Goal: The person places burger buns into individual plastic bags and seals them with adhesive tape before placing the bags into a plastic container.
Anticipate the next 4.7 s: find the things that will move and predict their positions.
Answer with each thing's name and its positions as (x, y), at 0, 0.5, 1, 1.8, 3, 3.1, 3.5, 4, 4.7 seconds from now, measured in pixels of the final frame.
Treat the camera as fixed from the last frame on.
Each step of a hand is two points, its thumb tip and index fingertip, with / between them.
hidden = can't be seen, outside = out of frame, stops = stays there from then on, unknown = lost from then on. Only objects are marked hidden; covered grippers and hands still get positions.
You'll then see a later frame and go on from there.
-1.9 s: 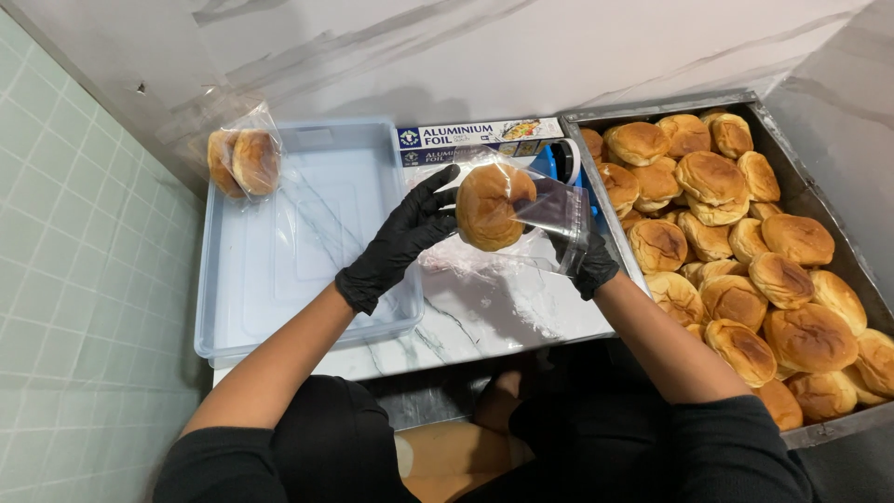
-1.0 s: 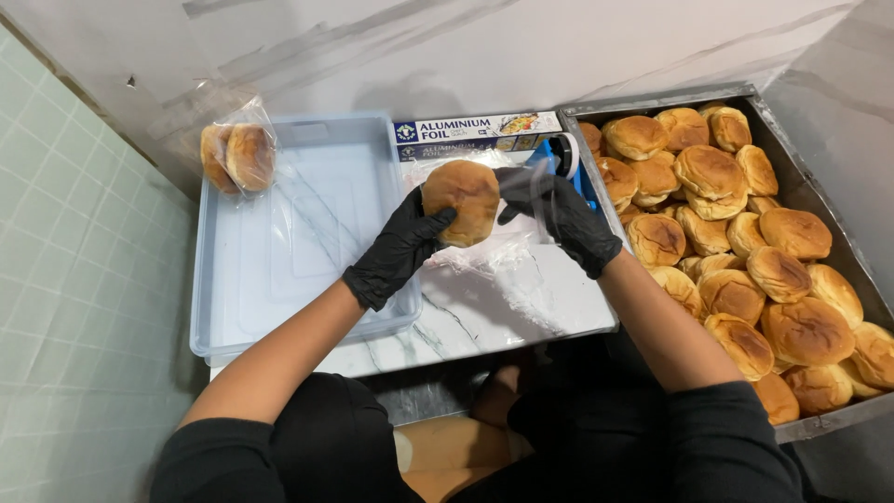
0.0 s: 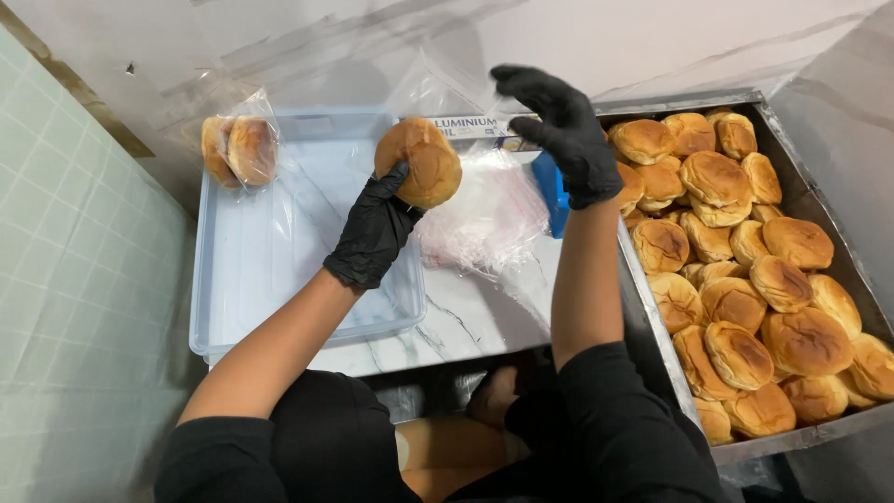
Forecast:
burger bun in clear plastic bag: (418, 163) (404, 150) (428, 156) (423, 168) (418, 169) (423, 167) (448, 153) (444, 158) (419, 175)
left hand: (401, 165)/(406, 145) (410, 149)/(390, 138) (401, 151)/(377, 112) (389, 150)/(376, 142) (372, 145)/(361, 144) (373, 149)/(360, 145) (404, 188)/(393, 184) (383, 161)/(378, 156) (408, 182)/(383, 136)
right hand: (513, 125)/(511, 101) (418, 158)/(436, 106) (434, 161)/(465, 103) (425, 168)/(453, 116) (429, 168)/(449, 116) (434, 164)/(455, 116) (460, 151)/(484, 107) (457, 157)/(479, 112) (428, 172)/(451, 123)

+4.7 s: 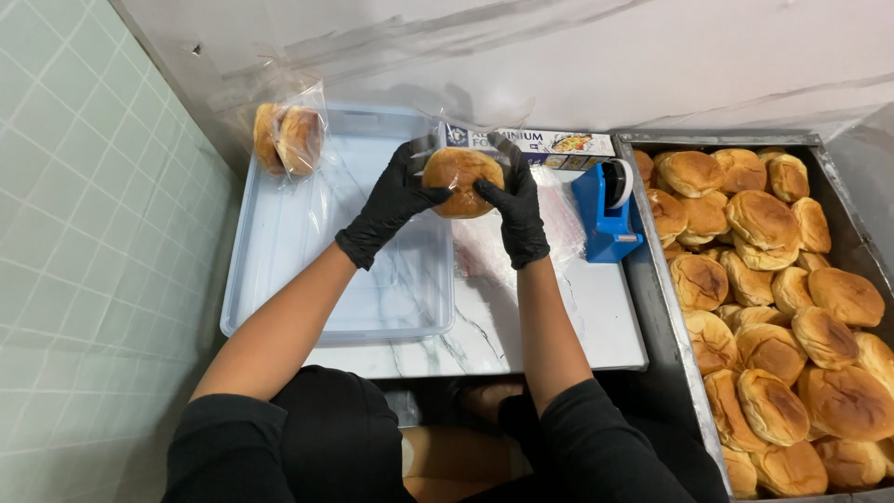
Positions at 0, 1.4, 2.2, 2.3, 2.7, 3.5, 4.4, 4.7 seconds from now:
burger bun in clear plastic bag: (462, 183) (455, 180) (462, 193) (459, 187) (453, 180) (448, 182) stops
left hand: (451, 189)/(431, 140) (452, 181)/(437, 137) (460, 195)/(447, 160) (457, 189)/(442, 155) (448, 175)/(435, 149) (430, 146)/(425, 145) (416, 141)/(417, 136) (417, 141)/(418, 141)
right hand: (472, 181)/(500, 134) (517, 165)/(518, 140) (529, 152)/(540, 150) (531, 156)/(535, 142) (468, 170)/(477, 148) (484, 161)/(484, 146) (482, 175)/(489, 162) (496, 169)/(498, 156)

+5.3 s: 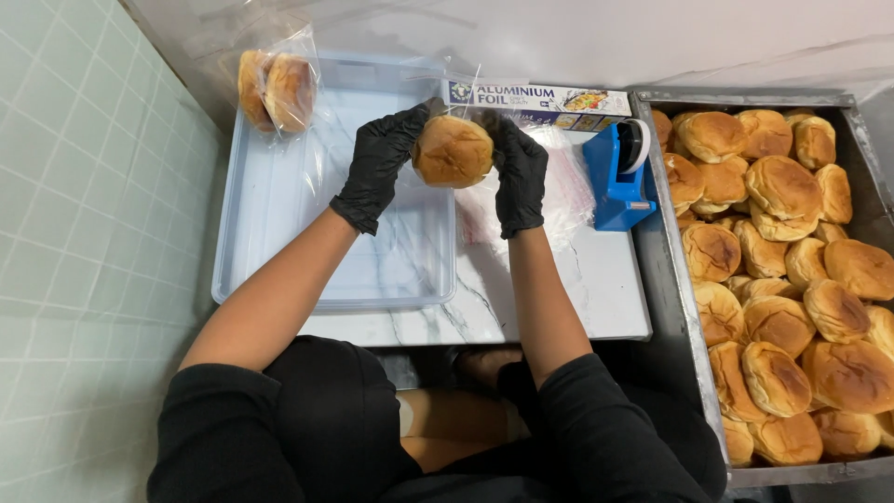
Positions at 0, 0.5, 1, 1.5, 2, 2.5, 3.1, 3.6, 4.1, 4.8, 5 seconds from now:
burger bun in clear plastic bag: (453, 151) (459, 155) (491, 148) (513, 143) (474, 158) (447, 136) (338, 101) (317, 91) (314, 107) (313, 100) (310, 108)
left hand: (429, 107)/(425, 122) (431, 109)/(425, 114) (457, 154)/(444, 129) (441, 145)/(441, 156) (468, 161)/(460, 112) (448, 133)/(432, 104) (349, 93)/(319, 89) (329, 88)/(289, 87) (325, 110)/(282, 110) (294, 106)/(271, 105) (259, 112)/(238, 98)
right hand: (495, 118)/(489, 112) (509, 122)/(507, 118) (546, 117)/(541, 113) (571, 115)/(562, 112) (523, 117)/(520, 115) (554, 115)/(543, 111) (581, 117)/(563, 116) (422, 161)/(435, 126) (422, 168)/(429, 136) stops

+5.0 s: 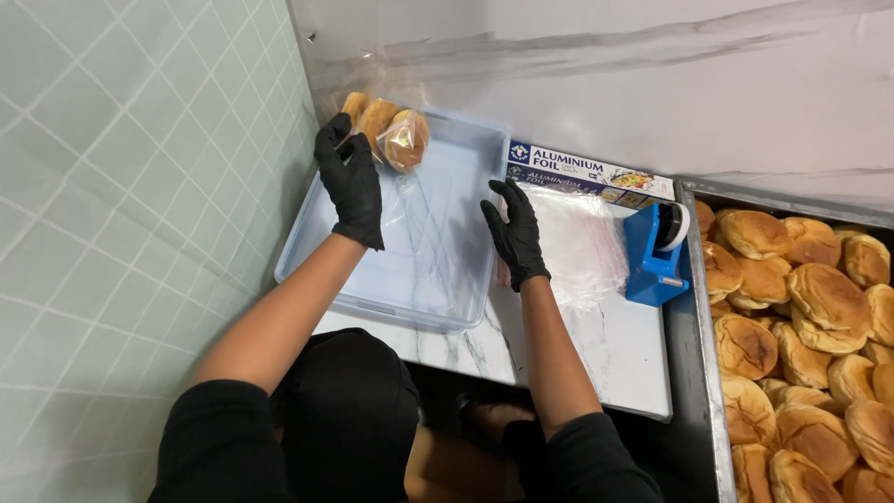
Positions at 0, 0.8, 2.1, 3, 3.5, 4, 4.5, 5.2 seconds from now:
left hand: (365, 135)/(353, 122) (415, 178)/(432, 156) (436, 100)/(413, 66) (431, 202)/(409, 197) (430, 155)/(400, 158) (407, 149)/(382, 143) (435, 196)/(430, 197) (392, 170)/(425, 156)

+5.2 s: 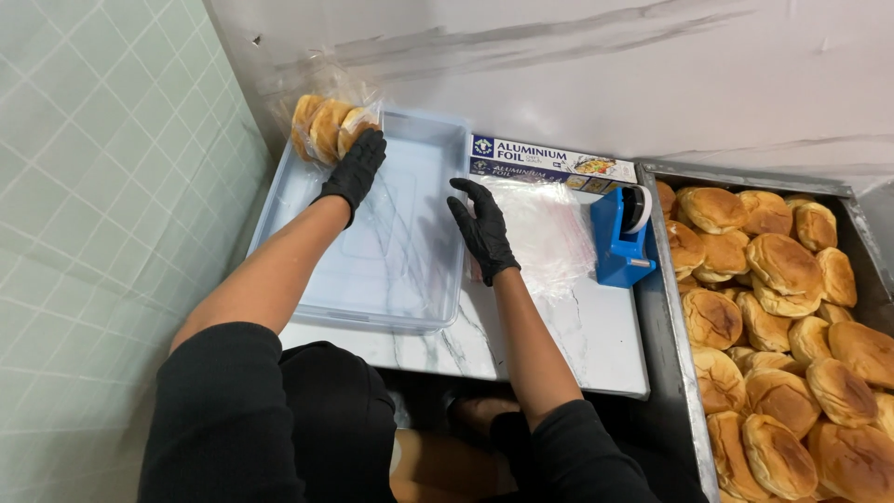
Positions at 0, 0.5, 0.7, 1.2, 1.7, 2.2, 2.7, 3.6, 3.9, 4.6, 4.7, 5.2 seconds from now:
empty clear plastic bag: hidden hidden hidden hidden hidden hidden (534, 237) (533, 249) (534, 246) (544, 240) (546, 239) (551, 240)
left hand: (350, 175)/(383, 159) (368, 187)/(388, 168) (383, 202)/(410, 187) (366, 171)/(381, 152) (385, 189)/(408, 166) (491, 207)/(499, 178) (508, 244)/(517, 217) (516, 258)/(528, 237) (514, 246)/(517, 228) (493, 228)/(495, 221) stops
right hand: (447, 197)/(452, 180) (447, 196)/(452, 179) (447, 196)/(452, 179) (447, 196)/(452, 179) (448, 198)/(454, 179) (497, 187)/(500, 174) (530, 270)/(536, 241) (553, 253)/(552, 244) (552, 258)/(553, 243) (660, 310)/(684, 311) (659, 306)/(685, 311) (654, 296)/(677, 315)

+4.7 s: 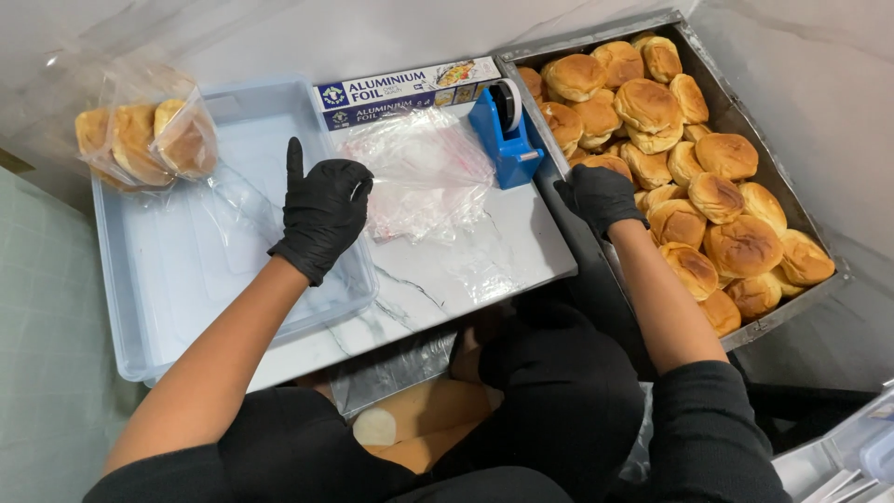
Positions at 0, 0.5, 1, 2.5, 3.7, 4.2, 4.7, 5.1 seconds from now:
empty clear plastic bag: (426, 170) (433, 169) (426, 169) (414, 191) (416, 179) (412, 169) (409, 185) (404, 152)
left hand: (372, 181)/(370, 172) (376, 185)/(373, 179) (362, 166)/(361, 165) (374, 171)/(386, 136) (374, 151)/(367, 161) (360, 141)/(354, 154) (381, 134)/(390, 125) (362, 133)/(328, 109)
right hand: (556, 187)/(578, 182) (549, 180)/(574, 189) (528, 145)/(542, 122) (439, 207)/(441, 211) (436, 145)/(440, 132) (441, 126)/(453, 89) (409, 157)/(404, 118) (426, 152)/(444, 131)

